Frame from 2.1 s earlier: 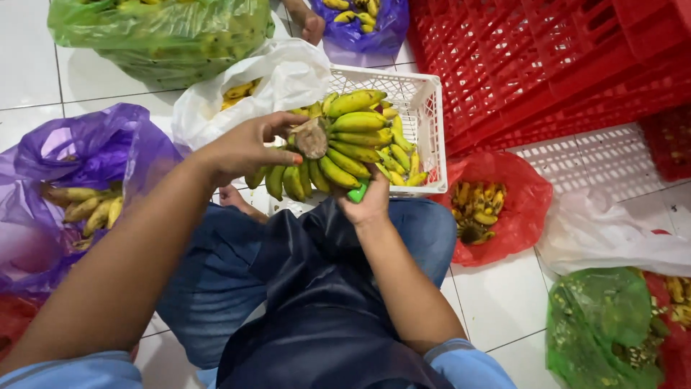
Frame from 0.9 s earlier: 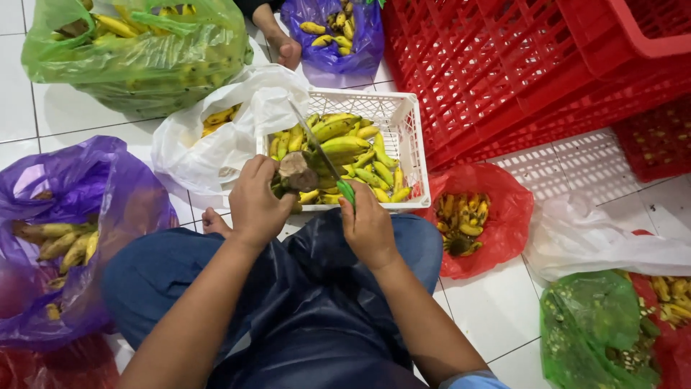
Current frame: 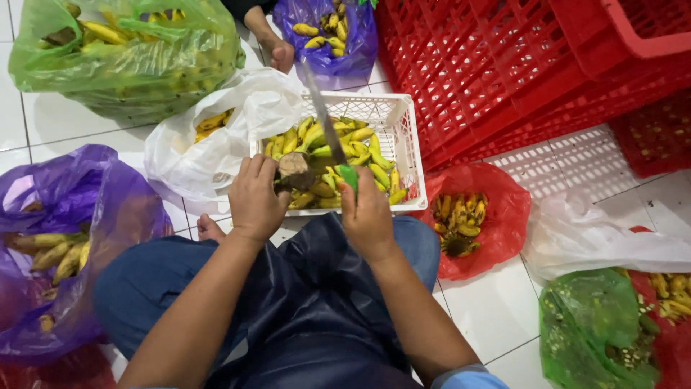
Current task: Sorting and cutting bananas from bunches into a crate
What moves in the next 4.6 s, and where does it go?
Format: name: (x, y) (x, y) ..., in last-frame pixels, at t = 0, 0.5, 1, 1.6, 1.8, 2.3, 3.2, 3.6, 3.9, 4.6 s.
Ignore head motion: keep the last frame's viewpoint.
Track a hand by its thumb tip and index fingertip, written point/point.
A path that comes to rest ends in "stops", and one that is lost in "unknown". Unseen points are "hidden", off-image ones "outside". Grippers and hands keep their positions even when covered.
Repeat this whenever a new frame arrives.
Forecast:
green-yellow banana bunch on stalk: (315, 160) (311, 164) (313, 158) (307, 160) (310, 156) (312, 158) (332, 173) (336, 166) (329, 169) (320, 161)
green-handled knife: (329, 132) (321, 140) (353, 148) (327, 129) (376, 127) (384, 122) (351, 182) (373, 145) (368, 146) (383, 132)
left hand: (282, 195)/(276, 173) (282, 193)/(275, 172) (277, 188)/(275, 168) (283, 182)/(273, 167) (284, 177)/(272, 167) (286, 178)/(275, 166) (313, 192)/(301, 186) (304, 183)/(301, 182) (317, 195)/(292, 193) (314, 186)/(298, 187)
right hand: (341, 183)/(344, 171) (333, 188)/(337, 179) (349, 196)/(355, 175) (338, 182)/(341, 172) (350, 192)/(355, 179) (364, 189)/(363, 166) (347, 187)/(334, 179) (355, 177)/(344, 170) (351, 178)/(351, 161) (373, 176)/(375, 169)

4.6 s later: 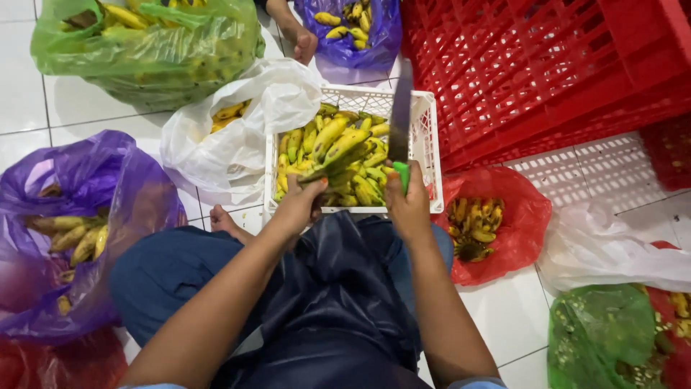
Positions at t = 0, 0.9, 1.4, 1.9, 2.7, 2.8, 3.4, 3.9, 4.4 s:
green-yellow banana bunch on stalk: (335, 158) (340, 156) (340, 154) (341, 155) (345, 150) (344, 149) (311, 140) (284, 151) (277, 154)
green-handled knife: (401, 130) (355, 162) (365, 141) (345, 143) (356, 173) (331, 157) (406, 148) (342, 188) (334, 206)
left hand: (328, 183)/(312, 183) (326, 176)/(307, 172) (323, 170)/(310, 169) (324, 172)/(312, 174) (326, 169)/(314, 171) (324, 170)/(311, 171) (293, 155)/(295, 154) (268, 174)/(271, 174) (266, 168)/(269, 183)
right hand: (389, 174)/(390, 167) (362, 203)/(366, 184) (366, 195)/(371, 178) (357, 190)/(358, 178) (353, 194)/(360, 177) (346, 195)/(356, 183) (399, 183)/(392, 181) (351, 225)/(361, 212) (341, 231)/(345, 215)

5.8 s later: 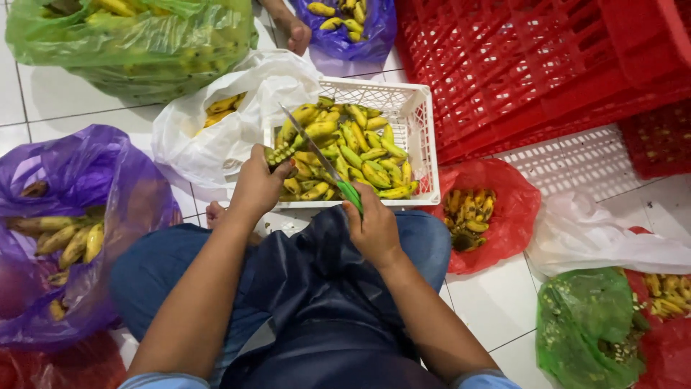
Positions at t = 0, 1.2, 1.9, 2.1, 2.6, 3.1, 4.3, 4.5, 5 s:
green-yellow banana bunch on stalk: (300, 136) (327, 130) (251, 135) (254, 132) (255, 122) (249, 122) (261, 121) (263, 121) (265, 117)
green-handled knife: (321, 158) (382, 130) (337, 203) (349, 204) (372, 179) (385, 151) (398, 170) (392, 152) (393, 144)
left hand: (289, 163)/(273, 161) (321, 154)/(301, 148) (244, 164)/(236, 171) (248, 161)/(239, 169) (249, 150)/(241, 160) (248, 150)/(240, 158) (259, 152)/(250, 159) (258, 152)/(250, 162) (259, 147)/(253, 156)
right hand: (344, 202)/(349, 184) (386, 179)/(383, 172) (362, 221)/(363, 209) (373, 213)/(372, 200) (395, 196)/(390, 182) (381, 184)/(390, 163) (370, 145)/(373, 132) (386, 166)/(397, 153) (406, 175)/(414, 160)

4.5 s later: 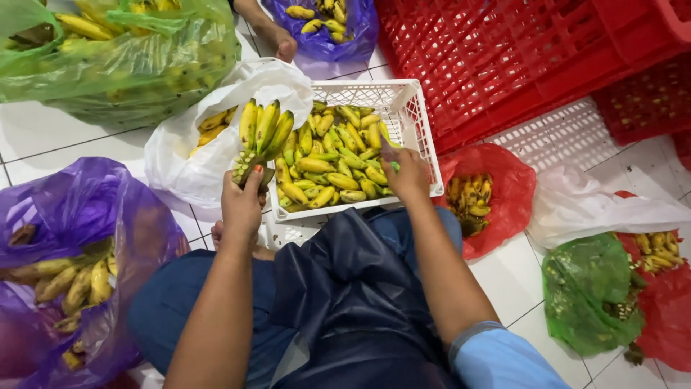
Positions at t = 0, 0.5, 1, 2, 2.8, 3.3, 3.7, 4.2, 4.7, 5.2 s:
green-handled knife: (389, 153) (390, 146) (374, 198) (390, 137) (391, 137) (406, 190) (419, 190) (443, 154) (389, 156) (356, 174)
white plastic crate: (351, 147) (353, 139) (350, 143) (353, 144) (356, 143) (360, 143) (360, 143) (360, 143) (364, 146) (366, 144)
right hand: (384, 167)/(394, 154) (407, 175)/(412, 160) (399, 206)/(394, 193) (414, 164)/(417, 156) (409, 167)/(414, 161) (438, 192)/(437, 182) (456, 189)/(454, 180) (461, 175)/(468, 167) (414, 179)/(418, 168) (386, 188)/(389, 179)

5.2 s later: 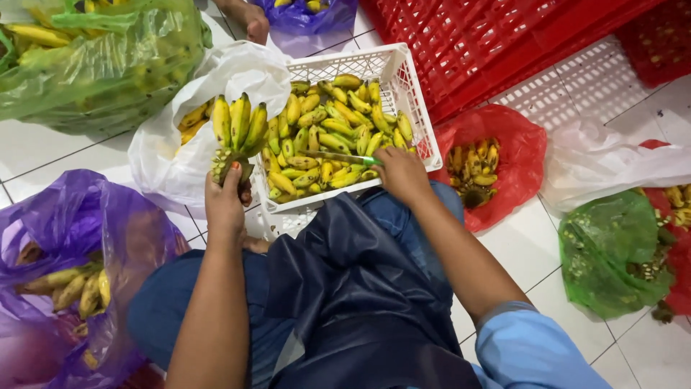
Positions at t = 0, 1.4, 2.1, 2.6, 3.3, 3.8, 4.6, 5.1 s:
green-yellow banana bunch on stalk: (236, 133) (240, 129) (246, 128) (249, 130) (267, 130) (304, 129) (302, 136) (298, 134)
green-handled knife: (340, 158) (376, 124) (376, 124) (368, 118) (338, 114) (301, 136) (316, 130) (326, 123)
single small yellow banana: hidden hidden (356, 129) (370, 92) hidden hidden hidden hidden
left hand: (235, 164)/(231, 172) (240, 161)/(234, 172) (244, 159)/(238, 169) (244, 158)/(239, 169) (262, 160)/(260, 165) (297, 158)/(289, 163) (294, 156)/(296, 160) (290, 159)/(295, 161)
right hand: (373, 168)/(376, 159) (304, 143)/(320, 131) (360, 134)/(357, 113) (385, 123)/(394, 114) (363, 156)/(373, 139) (333, 173)/(331, 155) (335, 171)/(337, 158) (341, 169)/(345, 160)

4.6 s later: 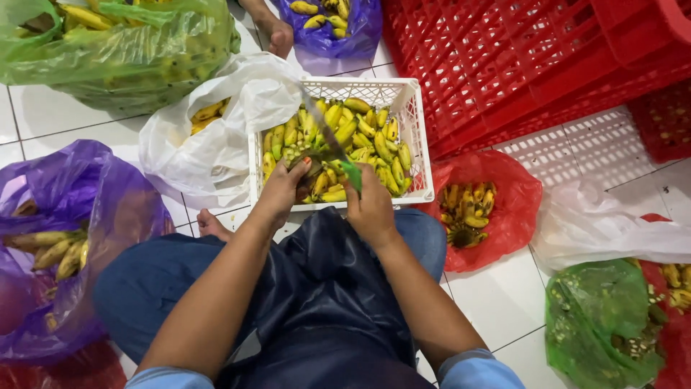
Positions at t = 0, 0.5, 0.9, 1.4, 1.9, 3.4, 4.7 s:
green-yellow banana bunch on stalk: (317, 145) (314, 143) (308, 148) (327, 151) (327, 160) (293, 160) (267, 147)
green-handled knife: (331, 140) (343, 136) (334, 156) (379, 138) (374, 137) (320, 155) (280, 161)
left hand: (307, 163)/(308, 167) (303, 164)/(307, 168) (285, 164)/(297, 174) (297, 170)/(317, 182) (303, 173)/(291, 177) (265, 165)/(280, 169) (256, 172)/(235, 151)
right hand: (344, 181)/(348, 170) (350, 182)/(354, 173) (345, 194)/(350, 188) (370, 151)/(361, 145) (356, 159)/(356, 155) (333, 196)/(335, 185) (302, 196)/(309, 189)

